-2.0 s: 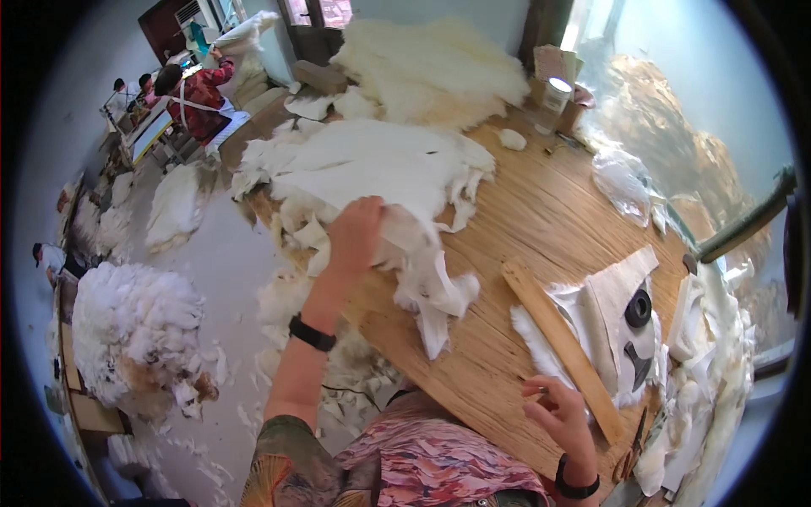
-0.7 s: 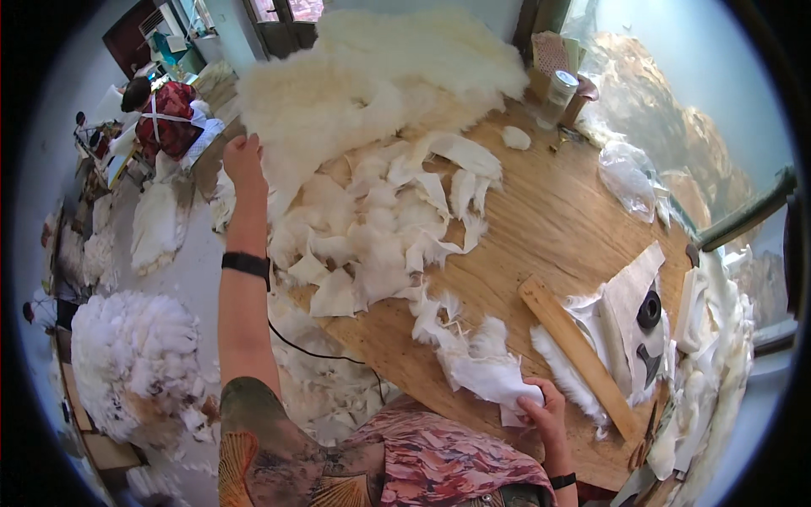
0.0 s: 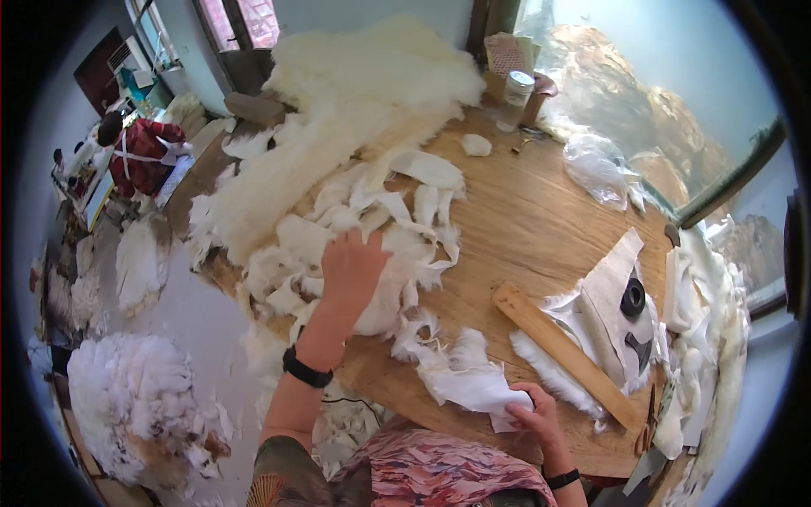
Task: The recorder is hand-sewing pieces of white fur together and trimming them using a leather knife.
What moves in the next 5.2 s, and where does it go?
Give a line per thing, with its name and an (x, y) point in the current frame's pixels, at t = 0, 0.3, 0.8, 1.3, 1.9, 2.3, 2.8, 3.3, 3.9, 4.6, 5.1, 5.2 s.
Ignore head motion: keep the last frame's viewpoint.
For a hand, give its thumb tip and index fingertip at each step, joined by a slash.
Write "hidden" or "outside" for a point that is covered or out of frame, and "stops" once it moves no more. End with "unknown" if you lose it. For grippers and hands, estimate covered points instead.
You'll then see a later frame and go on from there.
ragged white fur strip: (469, 380) (465, 382) (470, 389) (610, 293) (590, 219) stops
tapered cream fur strip: (427, 169) (419, 168) (492, 313) (481, 305) (468, 383) (484, 375) (492, 374) (487, 373) (493, 367) (554, 234) stops
small cream fur scrap: hidden hidden hidden hidden hidden (421, 333) (437, 173) (435, 164) stops
irregular fluffy fur scrap: hidden hidden hidden hidden (398, 260) (416, 287) (449, 321) stops
triangular fur scrap: hidden hidden (311, 325) (311, 325) (311, 325) (311, 325) (311, 325) (311, 325) (311, 325) (313, 322) (382, 352) (381, 355)
left hand: (385, 258)/(377, 245) (383, 187)/(381, 175) (436, 352)/(446, 346) (428, 365)/(440, 351) (397, 347)/(397, 331) (416, 329)/(415, 313) (416, 191)/(404, 173) (454, 237)/(455, 229) (290, 237)/(297, 208) (361, 352)/(343, 335) (410, 405)/(408, 396) (412, 410)/(411, 400)
right hand: (508, 407)/(513, 390) (504, 409)/(508, 391) (510, 414)/(513, 392) (637, 271)/(668, 236) (498, 382)/(497, 374) (507, 391)/(515, 394) (510, 393)/(513, 390) (507, 391)/(511, 390) (520, 389)/(521, 387) (504, 266)/(508, 258) (460, 403)/(444, 392) (464, 401)/(450, 388)

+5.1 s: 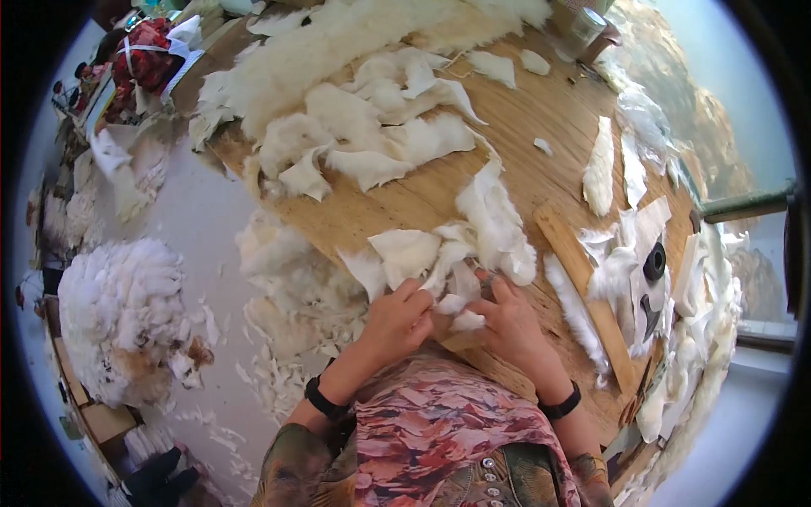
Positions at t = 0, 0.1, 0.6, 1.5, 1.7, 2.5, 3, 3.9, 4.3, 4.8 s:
irregular fluffy fur scrap: (497, 222) (497, 222) (497, 222) (497, 222) (500, 215) (512, 147) stops
pointed white fur scrap: (454, 289) (454, 292) (456, 317) (427, 337) (363, 376) hidden hidden hidden hidden hidden
triangular fur scrap: (403, 251) (401, 254) (404, 259) (406, 245) (461, 227) (485, 191) (507, 204) stops
elongated white fur offcut: (367, 166) (367, 166) (367, 166) (367, 166) (367, 166) (367, 166) (422, 179) (460, 231) (478, 233) (535, 263)
left hand: (427, 316)/(427, 305) (427, 322)/(429, 311) (440, 331)/(454, 311) (406, 350)/(417, 338) (354, 391)/(357, 378) (313, 124)/(306, 104) (455, 231)/(465, 220) (409, 80)/(402, 84) (459, 180)/(459, 174) (448, 261)/(466, 247)
right hand: (482, 321)/(468, 306) (484, 321)/(472, 303) (471, 337)/(473, 321) (444, 258)/(442, 248) (482, 243)/(481, 233) (485, 210)/(496, 177) (488, 316)/(505, 284) (497, 340)/(512, 322) (492, 340)/(507, 325) (479, 336)/(501, 318)

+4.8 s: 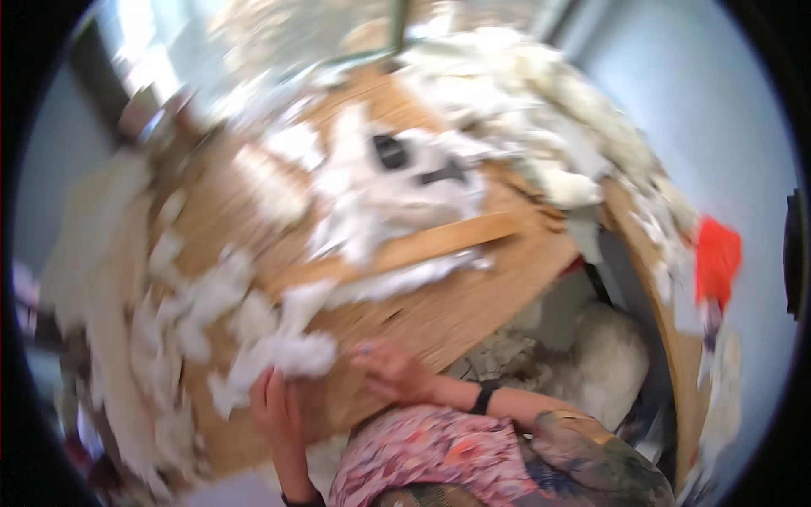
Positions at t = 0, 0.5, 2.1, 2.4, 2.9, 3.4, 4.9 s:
elongated white fur offcut: (279, 357) (392, 297) (392, 297) hidden hidden hidden hidden
white fur piece with narrow tail: (566, 185) (566, 185) (548, 203) (546, 233) (610, 195) (627, 210) (627, 210)
short white fur scrap: hidden hidden hidden hidden (685, 207) (668, 207) (661, 217)
left hand: (288, 387)/(280, 371) (297, 357)/(287, 343) (237, 348)/(216, 335) (247, 343)/(223, 334) (405, 305)/(381, 289) (502, 286)/(506, 266) (532, 280)/(541, 265)
right hand: (372, 382)/(360, 360) (525, 265)/(527, 250) (563, 190)/(555, 194) (544, 202)/(530, 208) (621, 181)/(611, 182) (656, 206)/(654, 207) (645, 203)/(643, 197)

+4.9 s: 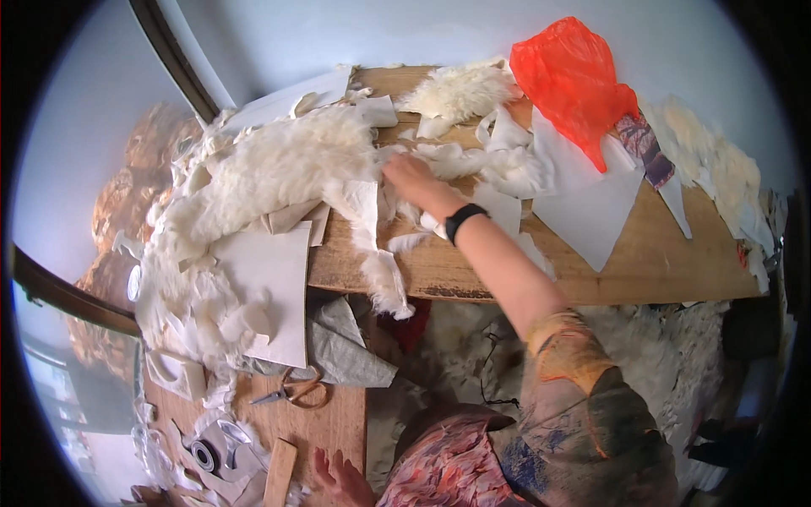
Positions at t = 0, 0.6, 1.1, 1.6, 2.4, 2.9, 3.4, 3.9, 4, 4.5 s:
narrow white fur scrap: (504, 129) (504, 129) (500, 130) (477, 112) (450, 134) hidden hidden hidden hidden hidden
long cream fur pelt: (279, 171) (279, 171) (279, 171) (279, 171) (267, 175) (280, 130) (395, 155) (442, 140) stops
folded beige hide piece: (289, 218) (289, 218) (289, 218) (289, 218) (289, 218) (289, 218) (289, 218) (224, 178) (236, 168) (283, 141)
left hand: (346, 463)/(336, 451) (346, 457)/(339, 448) (347, 460)/(340, 452) (354, 462)/(342, 452) (376, 454)/(362, 441) (374, 453)/(360, 440) (383, 453)/(364, 440) stops
right hand: (396, 176)/(388, 173) (433, 120)/(428, 124) (482, 161)/(478, 155) (490, 78)/(488, 77) (348, 146)/(361, 140) (382, 29)/(383, 21) (378, 114)/(367, 96) (260, 187)/(258, 189) (270, 152)/(264, 150) (318, 84)/(321, 68)

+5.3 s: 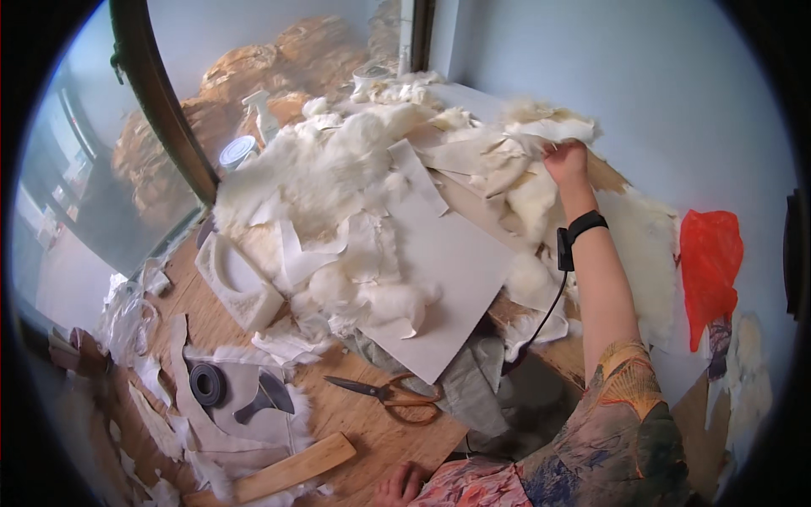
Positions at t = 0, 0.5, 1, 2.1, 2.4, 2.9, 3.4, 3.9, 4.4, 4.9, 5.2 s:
shaggy cream fur piece: (547, 127) (505, 115) (403, 267) (440, 236) (384, 235) (384, 235) hidden hidden hidden hidden hidden
broad white fur pelt: (310, 167) (310, 167) (310, 167) (310, 167) (310, 167) (298, 176) (361, 118) (443, 189) stops
left hand: (433, 479)/(421, 470) (423, 481)/(416, 469) (424, 480)/(419, 462) outside/(328, 506) outside/(326, 506) outside outside outside/(326, 506) outside outside outside
right hand: (564, 135)/(559, 132) (521, 121)/(511, 118) (436, 270)/(437, 272) (442, 196)/(437, 195) (381, 154)/(380, 145) (375, 145)/(381, 147) (475, 69)/(476, 58) (449, 103)/(452, 90) (336, 180)/(342, 175) (305, 162)/(303, 140) (315, 151)/(336, 110)

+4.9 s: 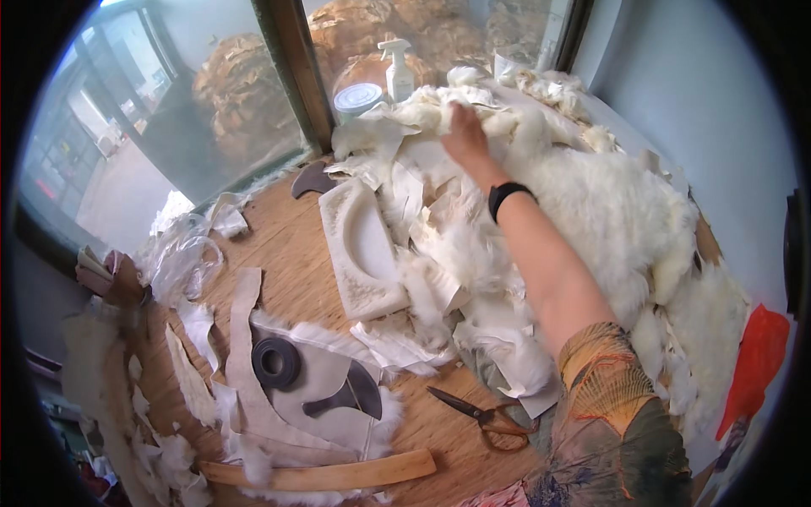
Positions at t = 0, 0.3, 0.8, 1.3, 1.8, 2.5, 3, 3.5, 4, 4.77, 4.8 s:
curled cream fur strip: (405, 117) (405, 117) (368, 132) (301, 179) stops
squarish white fur patch: hidden hidden hidden (388, 145) (388, 145) (390, 144) (258, 250) (232, 457) outside (281, 502) (281, 496)
left hand: outside outside outside outside outside outside/(370, 506) outside/(374, 506) outside outside outside (235, 506)/(228, 506)
right hand: (445, 133)/(447, 108) (454, 124)/(486, 87) (414, 140)/(410, 137) (457, 128)/(456, 118) (432, 164)/(427, 158) (379, 136)/(398, 125) (256, 265)/(215, 224) outside/(203, 505) outside (287, 504)/(299, 499) (288, 500)/(301, 495)

